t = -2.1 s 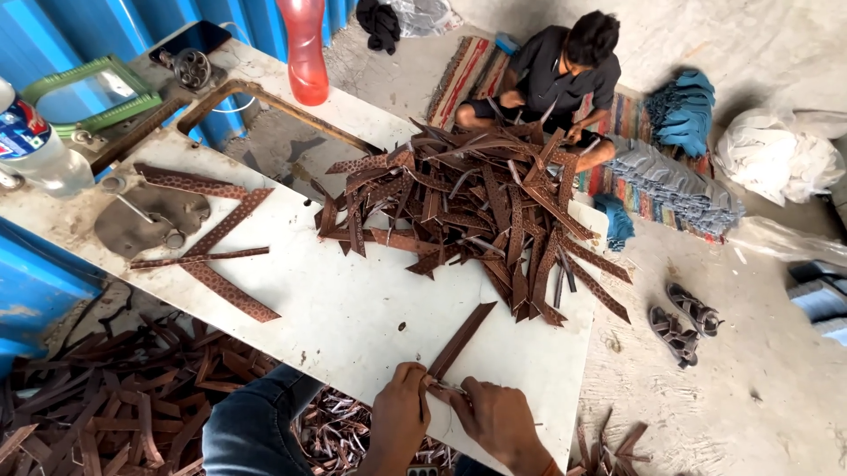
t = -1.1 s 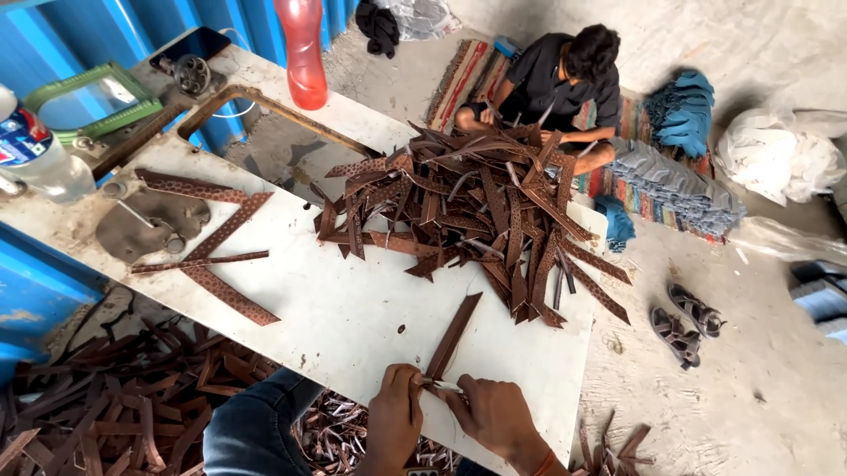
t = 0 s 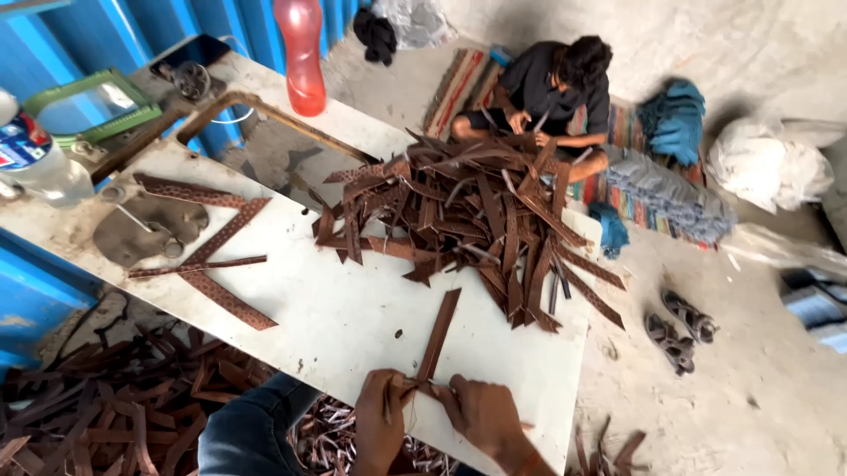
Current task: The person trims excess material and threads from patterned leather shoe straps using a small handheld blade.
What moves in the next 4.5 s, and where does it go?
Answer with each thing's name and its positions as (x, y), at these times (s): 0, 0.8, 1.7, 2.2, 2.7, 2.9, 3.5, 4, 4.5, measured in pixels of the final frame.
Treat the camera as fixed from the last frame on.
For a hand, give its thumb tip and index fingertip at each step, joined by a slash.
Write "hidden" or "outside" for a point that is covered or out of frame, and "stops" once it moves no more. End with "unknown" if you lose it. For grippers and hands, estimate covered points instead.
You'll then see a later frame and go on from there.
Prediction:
small metal thread snips with red handle: (441, 389) (426, 385) (450, 307) (492, 290) (466, 380) (490, 376) (493, 370) (487, 391) (466, 403)
brown Y-shaped leather sandal strap: hidden hidden hidden (485, 268) (447, 360) (446, 366) (442, 387) stops
left hand: (395, 380)/(401, 380) (334, 370)/(351, 369) unknown
right hand: (439, 388)/(456, 394) (424, 391)/(441, 399) (436, 306)/(452, 294) (491, 300)/(496, 279) (462, 387)/(470, 361) (480, 381)/(490, 359) (471, 368)/(494, 354) (467, 393)/(474, 385) (461, 407)/(484, 418)

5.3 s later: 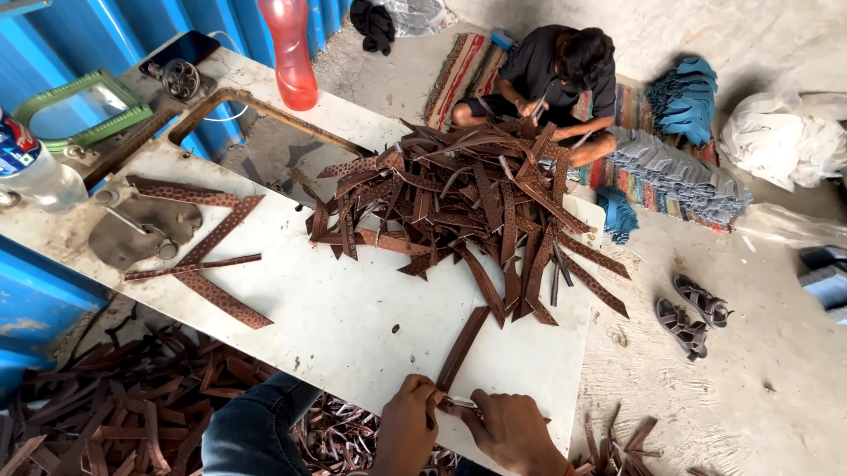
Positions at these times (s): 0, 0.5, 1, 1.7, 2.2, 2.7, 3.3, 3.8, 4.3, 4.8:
small metal thread snips with red handle: (462, 402) (462, 401) (466, 401) (458, 400) (460, 407) (457, 406) (455, 403) (457, 399) (453, 394) (465, 428)
brown Y-shaped leather sandal strap: (441, 393) (440, 393) (439, 393) (442, 393) (439, 398) (437, 396) (436, 395) (438, 393) (430, 388) (415, 375)
left hand: (436, 396)/(435, 399) (438, 399)/(437, 400) (430, 396)/(429, 395) (437, 424)/(441, 409) (433, 399)/(430, 400) (425, 396)/(425, 391) (424, 406)/(427, 395) (427, 403)/(428, 395) (411, 384)/(416, 386) (424, 387)/(411, 375)
right hand: (459, 411)/(482, 418) (463, 410)/(482, 417) (465, 409)/(484, 417) (456, 410)/(480, 416) (460, 416)/(483, 425) (456, 412)/(476, 423) (452, 411)/(476, 422) (454, 409)/(477, 419) (455, 403)/(470, 413) (435, 427)/(459, 421)

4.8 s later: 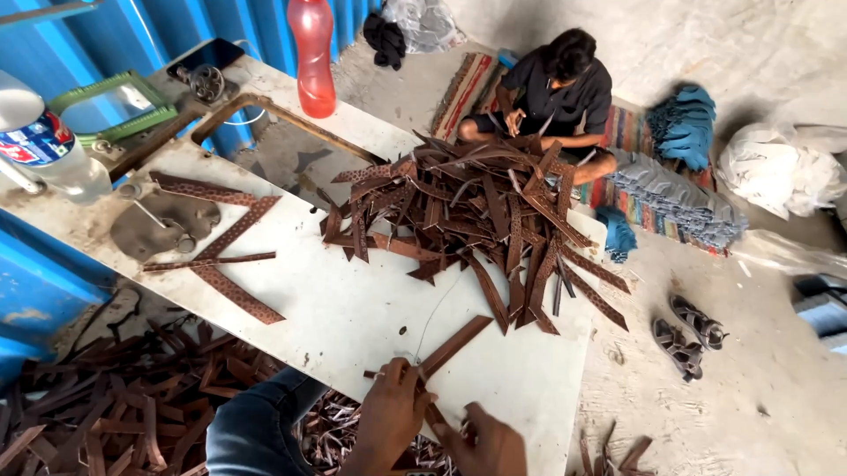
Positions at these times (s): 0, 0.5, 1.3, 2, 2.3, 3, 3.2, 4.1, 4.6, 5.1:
small metal thread snips with red handle: (468, 431) (462, 426) (444, 392) (441, 390) (444, 395) (437, 391) (434, 389) (491, 403) (483, 298) (492, 430)
brown Y-shaped leather sandal strap: (421, 377) (430, 386) (430, 385) (427, 385) (426, 385) (425, 385) (425, 384) (472, 374) hidden hidden
brown Y-shaped leather sandal strap: (474, 264) (474, 264) (474, 264) (474, 264) (474, 264) (474, 264) (474, 264) (474, 264) (474, 268) (421, 389)
left hand: (429, 389)/(417, 377) (425, 385)/(420, 385) (420, 382)/(418, 384) (414, 380)/(415, 382) stops
right hand: (439, 429)/(463, 424) (439, 434)/(456, 408) (441, 399)/(460, 411) (437, 396)/(461, 412) (438, 401)/(459, 408) (432, 398)/(455, 405) (431, 398)/(452, 405) (466, 407)/(469, 398) (476, 308)/(490, 289) (469, 438)/(474, 407)

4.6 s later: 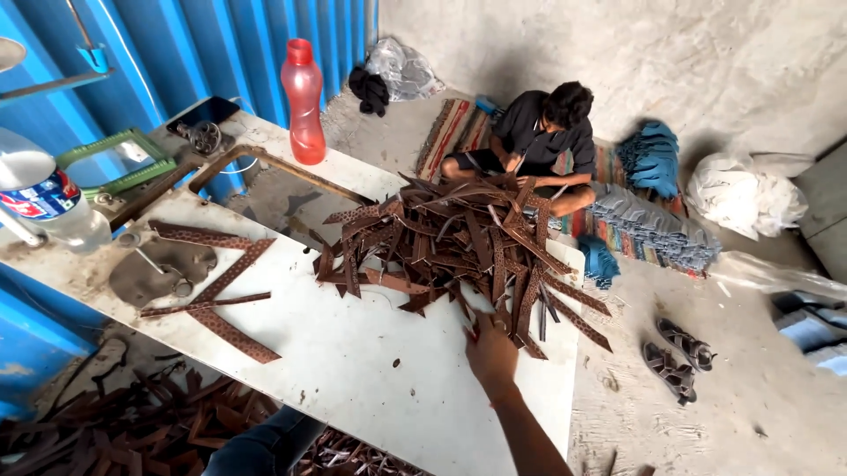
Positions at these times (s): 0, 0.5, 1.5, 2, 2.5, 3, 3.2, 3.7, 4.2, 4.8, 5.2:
small metal thread snips with red handle: (471, 325) (488, 457) (620, 419) (472, 460) (475, 436) (462, 427) (457, 436) (462, 443) (449, 434) (452, 430) (446, 427)
brown Y-shaped leather sandal strap: (461, 296) (415, 419) (217, 422) (424, 415) (424, 421) stops
right hand: (466, 335)/(477, 315) (466, 468)/(469, 436) (604, 416)/(616, 404) (477, 464)/(468, 433) (459, 436)/(470, 416) (444, 425)/(451, 423) (442, 438)/(446, 429) (450, 445)/(466, 448) (454, 446)/(468, 444) (450, 440)/(468, 447) (444, 437)/(463, 440)

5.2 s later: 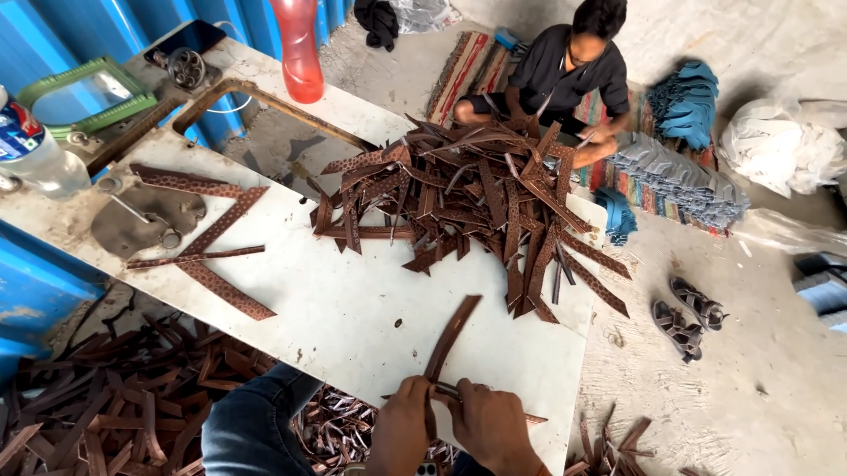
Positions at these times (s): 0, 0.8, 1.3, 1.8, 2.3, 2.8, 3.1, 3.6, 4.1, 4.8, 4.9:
small metal thread snips with red handle: (449, 389) (442, 397) (444, 396) (444, 399) (444, 400) (440, 398) (434, 393) (434, 395) (432, 393) stops
left hand: (426, 401)/(427, 388) (414, 389)/(415, 388) (416, 383)/(419, 389) (414, 387)/(419, 390) (409, 389)/(407, 386) (399, 378)/(405, 384) (402, 379)/(405, 388) (386, 380)/(398, 384) stops
right hand: (446, 398)/(465, 402) (447, 408)/(461, 409) (445, 406)/(461, 406) (443, 405)/(463, 414) (444, 409)/(461, 410) (439, 405)/(458, 411) (433, 403)/(452, 404) (431, 406)/(452, 408) (427, 401)/(448, 407) (426, 399)/(448, 401) (426, 398)/(446, 400)

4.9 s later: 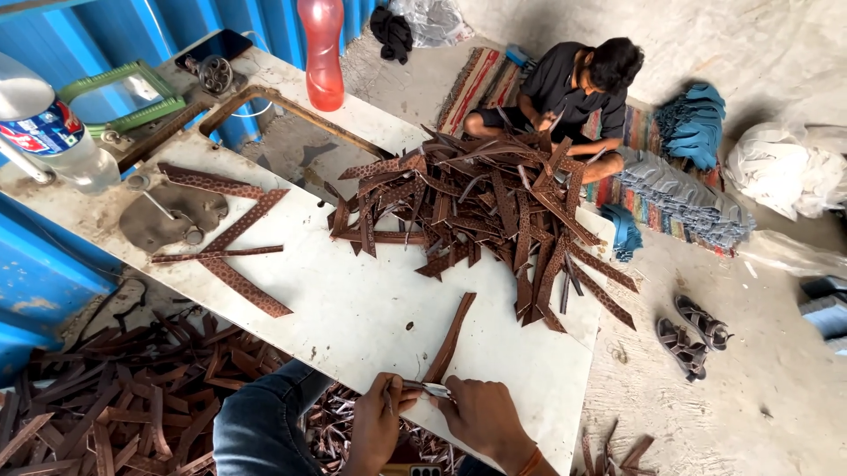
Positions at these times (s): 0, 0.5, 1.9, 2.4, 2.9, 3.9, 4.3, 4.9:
small metal thread snips with red handle: (437, 390) (439, 402) (565, 290) (594, 324) (522, 355) (483, 380) (468, 389) (485, 390)
brown Y-shaped leather sandal strap: hidden hidden hidden (589, 278) (438, 330) (432, 375) (442, 374) (443, 374)
right hand: (435, 397)/(455, 400) (436, 409)/(456, 417) (544, 285)/(552, 281) (578, 324)/(572, 318) (509, 360)/(512, 353) (475, 385)/(484, 374) (447, 388)/(453, 387) (463, 392)/(484, 384)

